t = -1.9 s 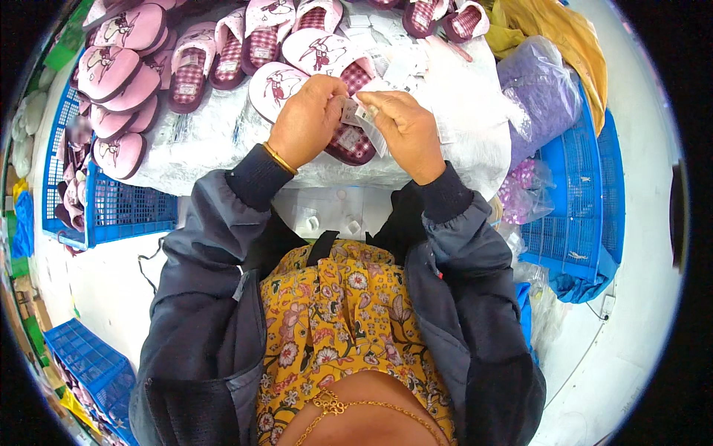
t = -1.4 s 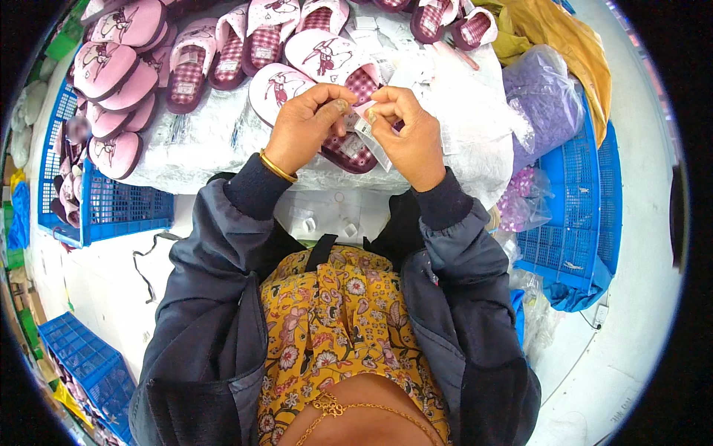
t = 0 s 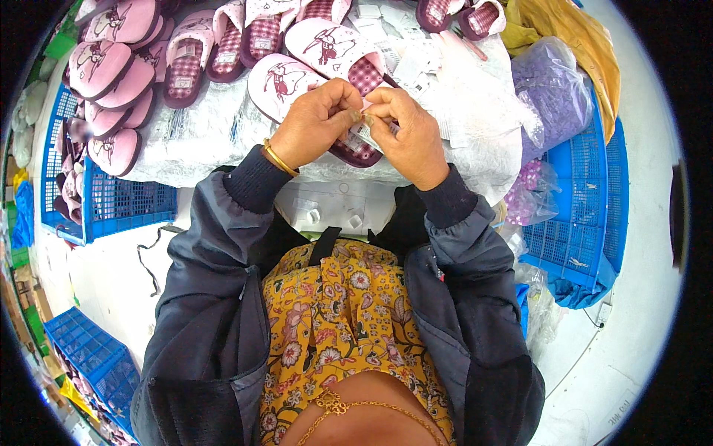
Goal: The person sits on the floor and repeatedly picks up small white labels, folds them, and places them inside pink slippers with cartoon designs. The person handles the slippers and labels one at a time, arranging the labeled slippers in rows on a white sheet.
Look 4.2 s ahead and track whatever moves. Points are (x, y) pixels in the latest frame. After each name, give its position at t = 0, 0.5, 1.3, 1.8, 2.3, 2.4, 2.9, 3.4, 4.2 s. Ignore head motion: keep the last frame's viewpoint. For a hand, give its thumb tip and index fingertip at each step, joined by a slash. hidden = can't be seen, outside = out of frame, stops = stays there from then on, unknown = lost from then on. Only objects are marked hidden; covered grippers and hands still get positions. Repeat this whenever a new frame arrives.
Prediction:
pair of pink cartoon slippers: (317, 78) (317, 78) (317, 78) (326, 81) (400, 39) outside outside hidden hidden
pair of pink cartoon slippers: hidden hidden hidden outside outside outside outside outside (296, 82)
left hand: (358, 115)/(358, 110) (359, 118)/(358, 115) (351, 125)/(352, 123) (284, 95)/(281, 88) (265, 102)/(262, 96) (266, 104)/(262, 98) (271, 110)/(267, 106) (275, 115)/(270, 110) (245, 90)/(240, 76)
right hand: (374, 119)/(375, 101) (372, 120)/(372, 101) (368, 128)/(372, 109) (335, 103)/(343, 54) (425, 41)/(432, 25) outside outside outside (304, 103)/(309, 76)

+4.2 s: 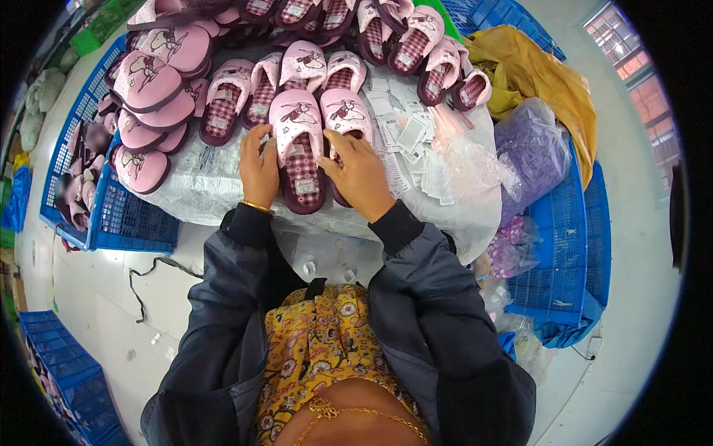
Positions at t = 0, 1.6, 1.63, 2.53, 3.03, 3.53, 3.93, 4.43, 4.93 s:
long folded white barcode label: hidden hidden hidden (455, 116) (464, 138) (483, 174) (477, 167) stops
left hand: (272, 142)/(268, 129) (250, 155)/(242, 140) (253, 153)/(245, 137) (451, 117)/(447, 121) (461, 140)/(460, 141) (483, 168)/(480, 167) (473, 166)/(462, 161) stops
right hand: (324, 161)/(330, 139) (434, 121)/(437, 122) (435, 120)/(437, 121) (473, 167)/(484, 157) (471, 144)/(477, 132) (439, 257)/(443, 247) (444, 263)/(447, 255) (439, 245)/(443, 240) (442, 246)/(447, 240)

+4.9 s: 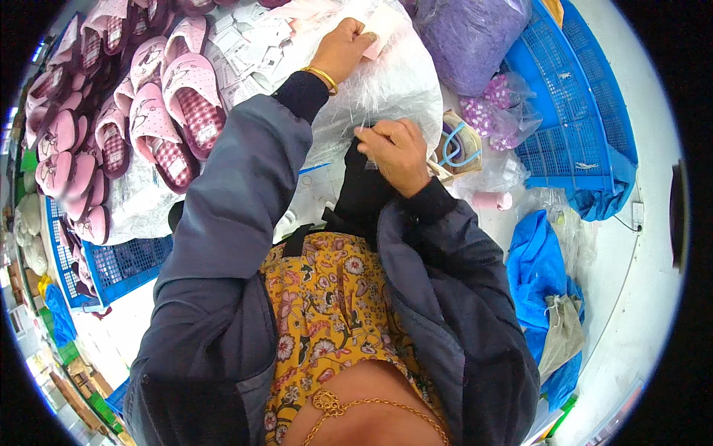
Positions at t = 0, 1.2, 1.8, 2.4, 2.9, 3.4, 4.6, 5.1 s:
long folded white barcode label: (380, 33) (331, 113) (299, 114) (299, 159) (282, 202) hidden (249, 115) (259, 152)
thin clear plastic tag string: (361, 134) (345, 143) (312, 186) (318, 186) (312, 202) (286, 163) hidden hidden
left hand: (373, 36)/(362, 36) (317, 119)/(315, 116) (289, 121)/(293, 113) (261, 136)/(295, 140) (287, 173)/(287, 167) (268, 157)/(267, 149) (236, 142)/(242, 139) (266, 165)/(270, 151)
right hand: (365, 144)/(363, 135) (357, 131)/(357, 119) (305, 149)/(307, 139) (314, 150)/(315, 143) (306, 180)/(304, 168) (292, 159)/(290, 146) (278, 155)/(275, 152) (274, 174)/(270, 145)

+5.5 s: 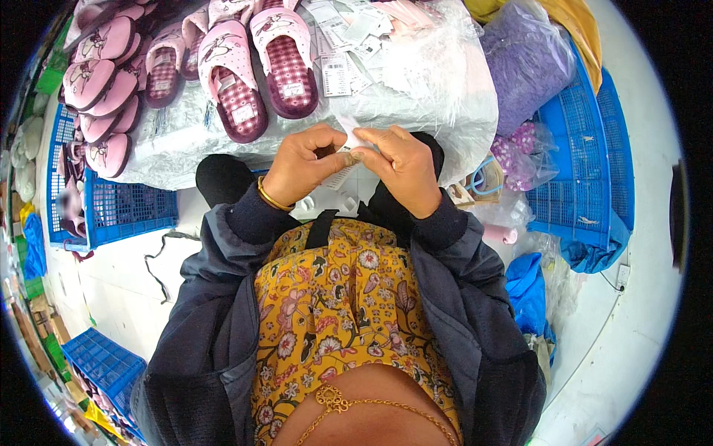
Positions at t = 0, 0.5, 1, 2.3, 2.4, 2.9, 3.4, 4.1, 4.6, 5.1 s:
long folded white barcode label: (349, 140) (343, 160) (349, 160) (356, 149) (355, 151) (350, 147) (355, 143) (363, 155) (358, 174) (361, 160)
left hand: (349, 162)/(349, 150) (346, 141)/(343, 138) (346, 138)/(349, 138) (346, 130)/(343, 132) (347, 133)/(344, 135) (346, 132)/(340, 134) (351, 136)/(344, 135) (355, 161)/(358, 151) (355, 156)/(355, 151) (362, 117)/(359, 99)
right hand: (359, 154)/(364, 133) (364, 144)/(368, 135) (359, 140)/(360, 122) (377, 125)/(376, 120) (376, 123)/(375, 119) (374, 132)/(374, 125) (375, 138)/(378, 134) (373, 150)/(375, 146) (372, 161)/(377, 149) (374, 153)/(374, 142)

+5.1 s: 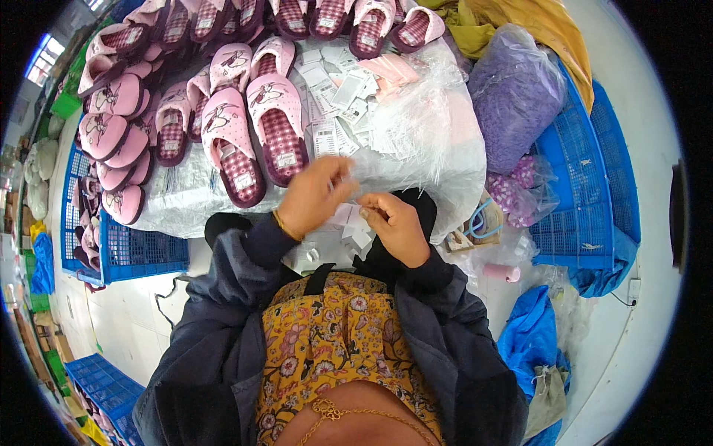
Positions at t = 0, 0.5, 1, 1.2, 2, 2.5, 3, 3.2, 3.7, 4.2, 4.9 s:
long folded white barcode label: (352, 221) (357, 211) (356, 212) (348, 216) (375, 191) (367, 192) (367, 208) (366, 214) (366, 229) (360, 220) (366, 215)
thin clear plastic tag string: (363, 212) hidden hidden hidden (376, 165) (372, 169) (364, 187) (365, 192) (365, 210) (365, 204) (371, 200)
small white label: hidden hidden hidden (341, 93) (356, 147) (363, 156) (358, 180) (360, 186) (365, 216) hidden hidden
left hand: (350, 181)/(347, 164) (354, 91)/(336, 87) (353, 95)/(337, 94) (341, 93)/(329, 95) (349, 151)/(340, 151) (353, 167)/(345, 162) (354, 180)/(354, 181) (356, 186)/(357, 189) (359, 206)/(356, 204) (349, 153)/(351, 142) (334, 131)/(339, 126)
right hand: (364, 214)/(363, 203) (374, 210)/(374, 200) (370, 214)/(369, 205) (362, 219)/(361, 210) (376, 162)/(385, 141) (373, 168)/(376, 150) (365, 192)/(366, 180) (366, 197)/(368, 186) (368, 215)/(370, 204) (366, 206)/(366, 200) (373, 200)/(373, 198)

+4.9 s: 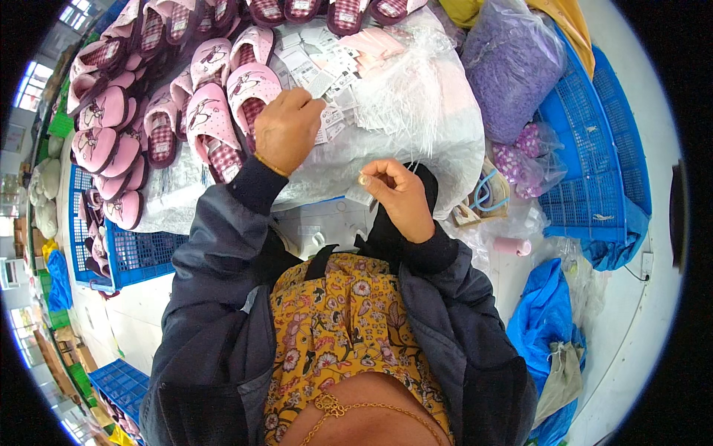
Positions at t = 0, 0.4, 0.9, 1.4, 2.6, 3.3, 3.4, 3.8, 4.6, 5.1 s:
pair of pink cartoon slippers: (236, 125) (236, 125) (236, 125) (236, 125) (236, 125) (236, 125) (236, 125) (239, 133) (250, 130) (251, 130)
long folded white barcode label: (359, 195) (351, 201) (347, 215) (355, 213) (344, 203) (332, 202) (327, 203) (288, 207) stops
thin clear plastic tag string: (362, 180) (356, 172) (349, 175) (353, 177) (351, 174) (336, 182) (324, 180) (266, 130) (269, 139) (272, 139)
small white label: (328, 108) (340, 153) (338, 159) (342, 166) (350, 193) hidden hidden hidden hidden hidden
left hand: (317, 112)/(321, 106) (319, 164)/(328, 144) (325, 171)/(328, 150) (328, 177)/(331, 157) (332, 168)/(334, 171) (306, 171)/(307, 163) (250, 147)/(252, 134) (249, 114)/(253, 103) (249, 119)/(260, 116) (251, 119)/(263, 115)
right hand: (363, 179)/(365, 176) (358, 169)/(363, 146) (350, 175)/(354, 154) (355, 176)/(354, 166) (364, 171)/(361, 165) (342, 183)/(341, 175) (323, 177)/(322, 170) (262, 116)/(262, 112) (266, 131)/(273, 118) (269, 127)/(275, 117)

